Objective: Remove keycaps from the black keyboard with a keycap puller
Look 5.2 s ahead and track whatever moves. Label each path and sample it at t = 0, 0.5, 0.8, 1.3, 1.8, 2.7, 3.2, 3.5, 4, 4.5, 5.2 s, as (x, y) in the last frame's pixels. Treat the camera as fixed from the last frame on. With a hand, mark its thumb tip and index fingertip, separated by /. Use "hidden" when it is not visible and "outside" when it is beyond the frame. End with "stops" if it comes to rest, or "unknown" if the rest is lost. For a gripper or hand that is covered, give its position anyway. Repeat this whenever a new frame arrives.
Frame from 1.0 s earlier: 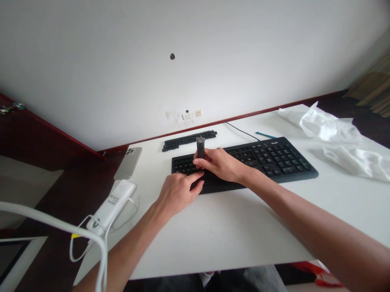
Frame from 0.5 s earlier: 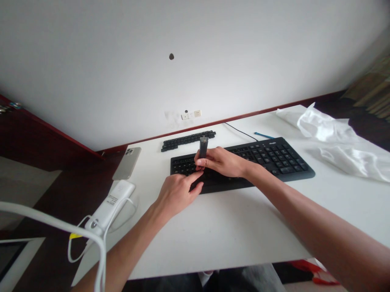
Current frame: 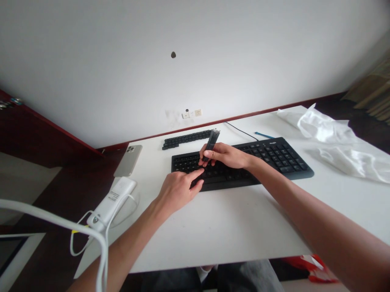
dark keycap puller: (211, 142) (208, 144) (212, 140) (233, 124) (235, 124) (233, 124) stops
black keycap: hidden hidden hidden hidden (200, 160) (190, 157) (189, 156) (175, 143) (179, 146) stops
left hand: (200, 180)/(203, 170) (199, 179)/(203, 171) (199, 180)/(203, 173) (197, 173)/(199, 167) (201, 162)/(202, 163) (192, 159)/(193, 158) (190, 160)/(193, 151) (175, 145)/(177, 141) (179, 147)/(180, 147) (179, 147)/(181, 144) (180, 146)/(180, 143)
right hand: (203, 153)/(201, 161) (200, 158)/(201, 165) (206, 152)/(206, 160) (224, 122)/(221, 133) (228, 120)/(222, 132) (225, 122)/(221, 133) (225, 121)/(221, 133) (226, 121)/(221, 133) (225, 122)/(221, 133) stops

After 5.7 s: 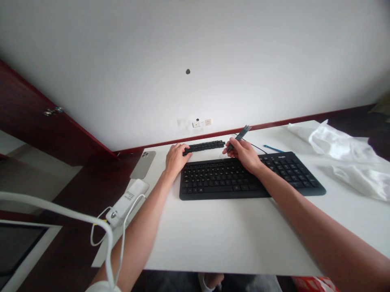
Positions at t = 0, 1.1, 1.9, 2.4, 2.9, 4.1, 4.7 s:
dark keycap puller: (238, 138) (240, 150) (230, 156) (226, 157) (220, 161) (211, 166) (223, 161)
left hand: (190, 153)/(190, 149) (223, 194)/(214, 178) (222, 193)/(212, 178) (220, 193)/(215, 179) (219, 199)/(216, 180) (224, 203)/(216, 186) (225, 203)/(215, 176)
right hand: (230, 137)/(227, 147) (229, 151)/(230, 158) (219, 161)/(222, 166) (214, 165)/(215, 168) (210, 169)/(210, 170) (205, 174)/(207, 177) (215, 171)/(212, 174)

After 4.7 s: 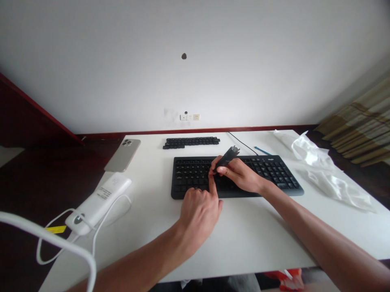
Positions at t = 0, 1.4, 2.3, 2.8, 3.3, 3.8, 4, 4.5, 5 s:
dark keycap puller: (226, 158) (239, 149) (240, 147) (240, 147) (248, 143) stops
black keycap: hidden hidden (208, 175) (207, 172) (195, 154) (190, 149) (186, 148) stops
left hand: (219, 202)/(211, 173) (210, 177)/(210, 175) (209, 177)/(211, 176) (207, 175)/(212, 172) (195, 156)/(198, 153) (191, 149)/(193, 151) (188, 147)/(189, 149) (185, 148)/(186, 145) (184, 149)/(176, 130)
right hand: (217, 169)/(211, 172) (229, 155)/(223, 159) (229, 154)/(225, 158) (232, 153)/(226, 156) (240, 145)/(234, 151) stops

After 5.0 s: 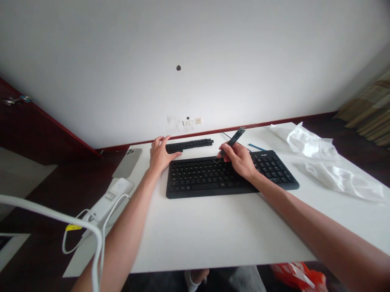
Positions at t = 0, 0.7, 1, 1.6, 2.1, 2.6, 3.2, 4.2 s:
dark keycap puller: (232, 142) (230, 143) (226, 146) (222, 153) (223, 152) (222, 153) (221, 153) (213, 159)
left hand: (180, 153)/(171, 137) (207, 168)/(205, 168) (202, 163)/(202, 174) (203, 167)/(203, 178) (203, 171)/(205, 175) (199, 178)/(204, 176) (196, 179)/(204, 177) (200, 175)/(203, 175)
right hand: (223, 144)/(221, 150) (221, 146)/(219, 152) (216, 152)/(215, 157) (210, 159)/(211, 161) (211, 156)/(212, 160) (211, 158)/(213, 163) (210, 159)/(213, 165) (202, 169)/(203, 169)

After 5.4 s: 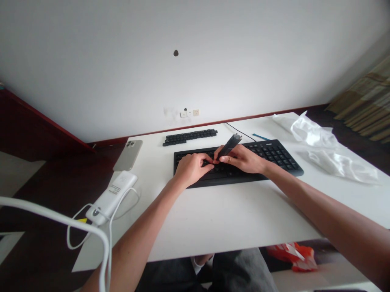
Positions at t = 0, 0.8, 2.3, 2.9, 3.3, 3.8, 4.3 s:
dark keycap puller: (229, 147) (230, 144) (236, 134) stops
black keycap: hidden (214, 164) (209, 161) (189, 147) (190, 142) (188, 142) (187, 141)
left hand: (213, 166)/(212, 164) (214, 167)/(211, 163) (209, 164)/(209, 162) (190, 147)/(189, 147) (191, 144)/(191, 143) (188, 143)/(189, 142) (187, 142)/(187, 139)
right hand: (220, 160)/(215, 161) (221, 156)/(216, 156) (225, 143)/(223, 146) stops

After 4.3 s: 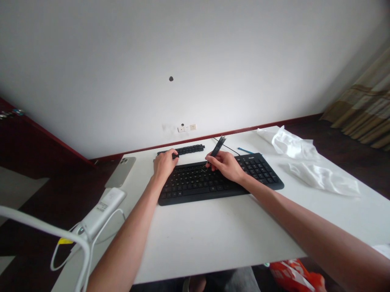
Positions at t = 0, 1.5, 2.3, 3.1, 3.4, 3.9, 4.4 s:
dark keycap puller: (216, 148) (215, 151) (211, 153) (206, 159) (206, 160) (212, 159) (220, 147)
left hand: (176, 158)/(177, 155) (211, 197)/(204, 179) (212, 197)/(204, 178) (196, 179)/(199, 178) (200, 181)/(200, 179) (202, 180)/(201, 178) (202, 181)/(201, 170)
right hand: (206, 157)/(207, 161) (205, 159)/(206, 162) (202, 165)/(204, 169) (200, 172)/(199, 174) (200, 174)/(199, 175) (205, 171)/(203, 174) (209, 155)/(209, 156)

